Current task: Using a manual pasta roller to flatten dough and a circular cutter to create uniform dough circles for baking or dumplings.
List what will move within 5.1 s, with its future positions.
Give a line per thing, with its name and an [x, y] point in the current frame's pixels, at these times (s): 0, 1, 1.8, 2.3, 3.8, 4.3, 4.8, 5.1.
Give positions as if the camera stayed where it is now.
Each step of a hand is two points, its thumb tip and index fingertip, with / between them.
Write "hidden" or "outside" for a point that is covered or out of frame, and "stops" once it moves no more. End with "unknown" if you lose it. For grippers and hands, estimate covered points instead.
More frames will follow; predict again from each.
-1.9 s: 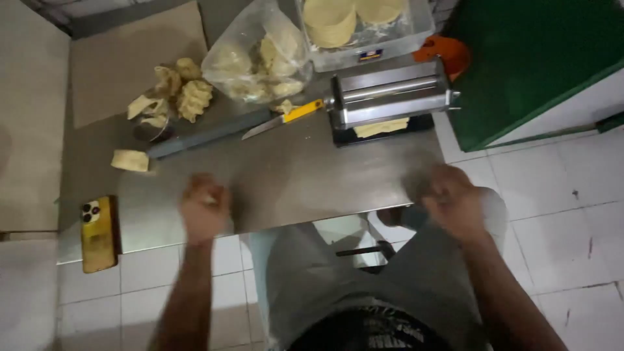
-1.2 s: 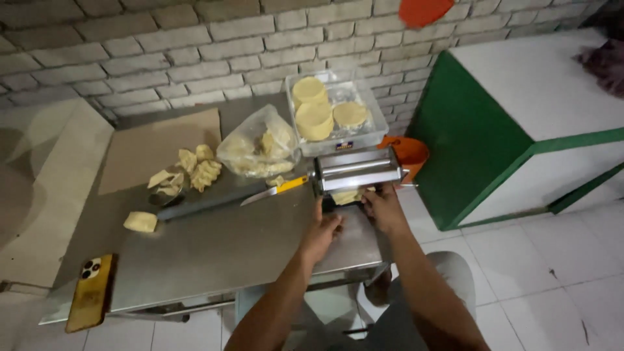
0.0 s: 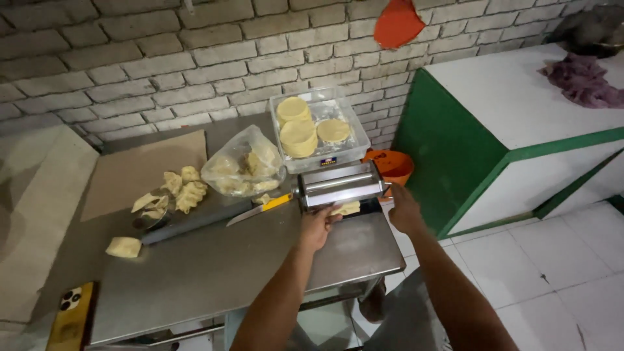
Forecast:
pale yellow dough sheet: [346, 209] [341, 209] [337, 210] [346, 227] [401, 296] [450, 321] [312, 279] [263, 270]
metal pasta roller crank handle: [388, 193] [381, 173] [391, 194] stops
left hand: [334, 207]/[331, 207] [337, 214]/[336, 211] [349, 220]/[351, 213] [347, 258]/[355, 249] [322, 215]/[340, 211] [338, 219]/[353, 220] [173, 286]/[181, 275] [127, 286]/[138, 270]
right hand: [394, 209]/[391, 185] [374, 163]/[376, 160] [354, 230]/[352, 228] [385, 221]/[351, 216] unknown

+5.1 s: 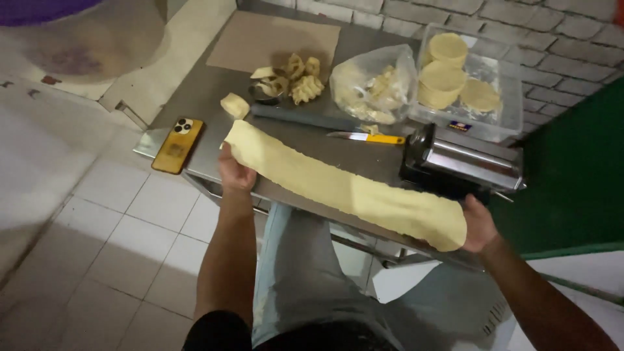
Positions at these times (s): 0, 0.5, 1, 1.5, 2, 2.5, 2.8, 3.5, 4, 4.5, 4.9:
pale yellow dough sheet: [343, 192] [332, 190] [334, 181] [337, 185] [333, 182] [340, 186] [339, 188] [352, 191] [377, 201] [389, 203] [377, 199]
left hand: [230, 139]/[242, 130] [242, 145]/[240, 141] [232, 135]/[243, 133] [239, 144]/[232, 129] [239, 142]/[228, 127] [241, 144]/[232, 128] [241, 145]/[231, 131] [235, 133]/[233, 124] [273, 150]/[269, 123] [264, 156]/[258, 141] [271, 156]/[263, 142]
right hand: [469, 200]/[433, 208] [548, 287]/[557, 218] [507, 252]/[543, 166] [358, 208]/[386, 180] [387, 217]/[416, 192] [409, 222]/[439, 200] [379, 226]/[399, 196] [256, 181]/[264, 148] [295, 141]/[292, 155] [321, 172]/[330, 161] [402, 199]/[403, 188]

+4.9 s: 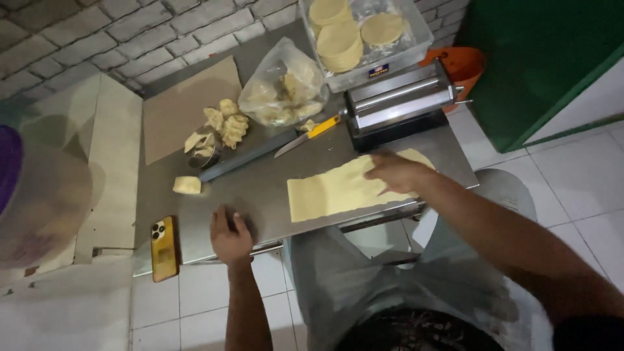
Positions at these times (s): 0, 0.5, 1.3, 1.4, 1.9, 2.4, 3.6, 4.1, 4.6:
pale yellow dough sheet: [351, 186] [371, 183] [370, 184] [367, 184] [365, 184] [362, 185] [372, 181] [357, 197] [353, 197]
left hand: [237, 213]/[223, 205] [238, 214]/[223, 206] [344, 200]/[322, 169] [346, 200]/[324, 172] [344, 195]/[318, 168] [342, 199]/[317, 172] [272, 206]/[267, 206] [268, 207]/[265, 211] [264, 214]/[255, 201]
right hand: [371, 173]/[369, 160] [411, 166]/[406, 157] [393, 180]/[404, 142] [387, 184]/[400, 148] [384, 186]/[397, 148] [390, 183]/[401, 149] [308, 184]/[300, 176] [303, 187]/[303, 178] [307, 188]/[291, 171]

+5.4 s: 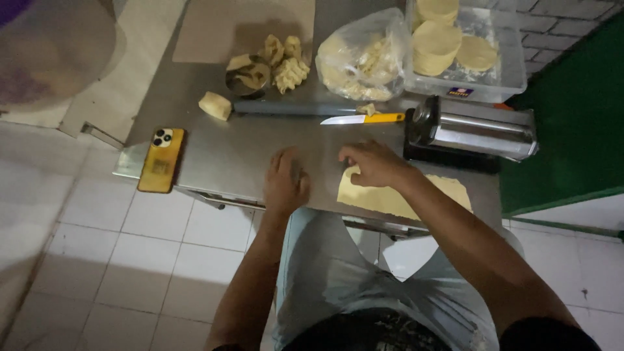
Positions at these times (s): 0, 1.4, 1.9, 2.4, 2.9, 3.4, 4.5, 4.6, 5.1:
pale yellow dough sheet: [398, 198] outside [577, 56] [564, 47] [534, 54] [510, 66] [519, 76] [516, 80] [510, 83]
metal pasta roller crank handle: hidden [512, 147] [492, 183] [513, 131] [524, 204] [482, 151] [530, 165] [530, 149] [509, 198]
left hand: [302, 172]/[296, 148] outside outside outside/[613, 2] outside [528, 1]/[542, 7] [548, 26]/[563, 24] [548, 26]/[564, 19] [529, 38]/[544, 51]
right hand: [352, 174]/[340, 160] [551, 162]/[572, 128] [502, 230]/[504, 213] [555, 99]/[552, 99] [560, 223]/[559, 219] [508, 135]/[513, 138] [589, 175]/[601, 185] [592, 134]/[606, 144] [538, 221]/[544, 225]

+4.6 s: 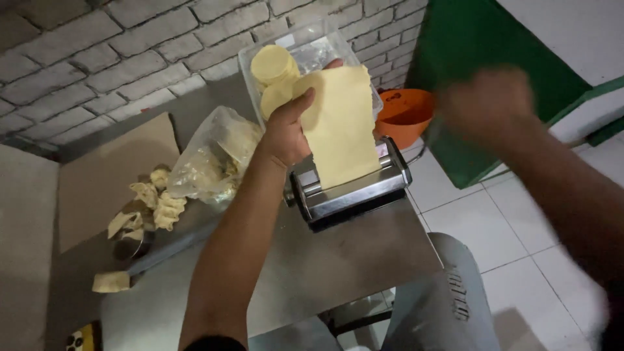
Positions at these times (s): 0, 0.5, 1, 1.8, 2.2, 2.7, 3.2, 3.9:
pale yellow dough sheet: [341, 127] [340, 130] [341, 136] [358, 145] [357, 151] [359, 157] [363, 161] [350, 176]
metal pasta roller crank handle: [425, 144] [440, 191] [418, 167] [460, 177] [417, 173] [404, 148] [419, 121] [411, 139]
left hand: [313, 91]/[336, 64] [312, 102]/[343, 94] [315, 110]/[329, 102] [350, 131]/[354, 103] [345, 142]/[349, 104] [347, 151]/[355, 117] [348, 151]/[355, 120] [356, 229]/[334, 210]
right hand: [450, 128]/[468, 131] [463, 224]/[472, 223] [413, 177]/[416, 178] [489, 202]/[493, 195] [417, 190]/[420, 183] [406, 132]/[407, 130] [422, 109]/[435, 103] [401, 94]/[410, 106]

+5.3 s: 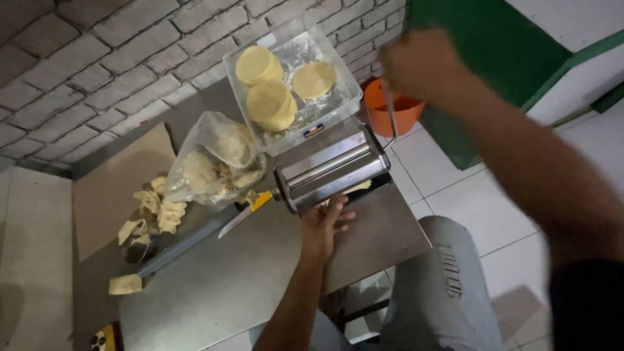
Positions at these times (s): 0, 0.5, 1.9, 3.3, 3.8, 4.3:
pale yellow dough sheet: [355, 189] [347, 198] [352, 233] [431, 289] [372, 312] [279, 274]
metal pasta roller crank handle: [392, 115] [402, 159] [406, 168] stops
left hand: [340, 203]/[343, 197] [336, 215]/[336, 207] [326, 272]/[334, 269] [319, 214]/[351, 199] [212, 302]/[230, 255] outside/[156, 306]
right hand: [394, 85]/[403, 77] [411, 185]/[408, 159] [404, 217]/[350, 212] unknown

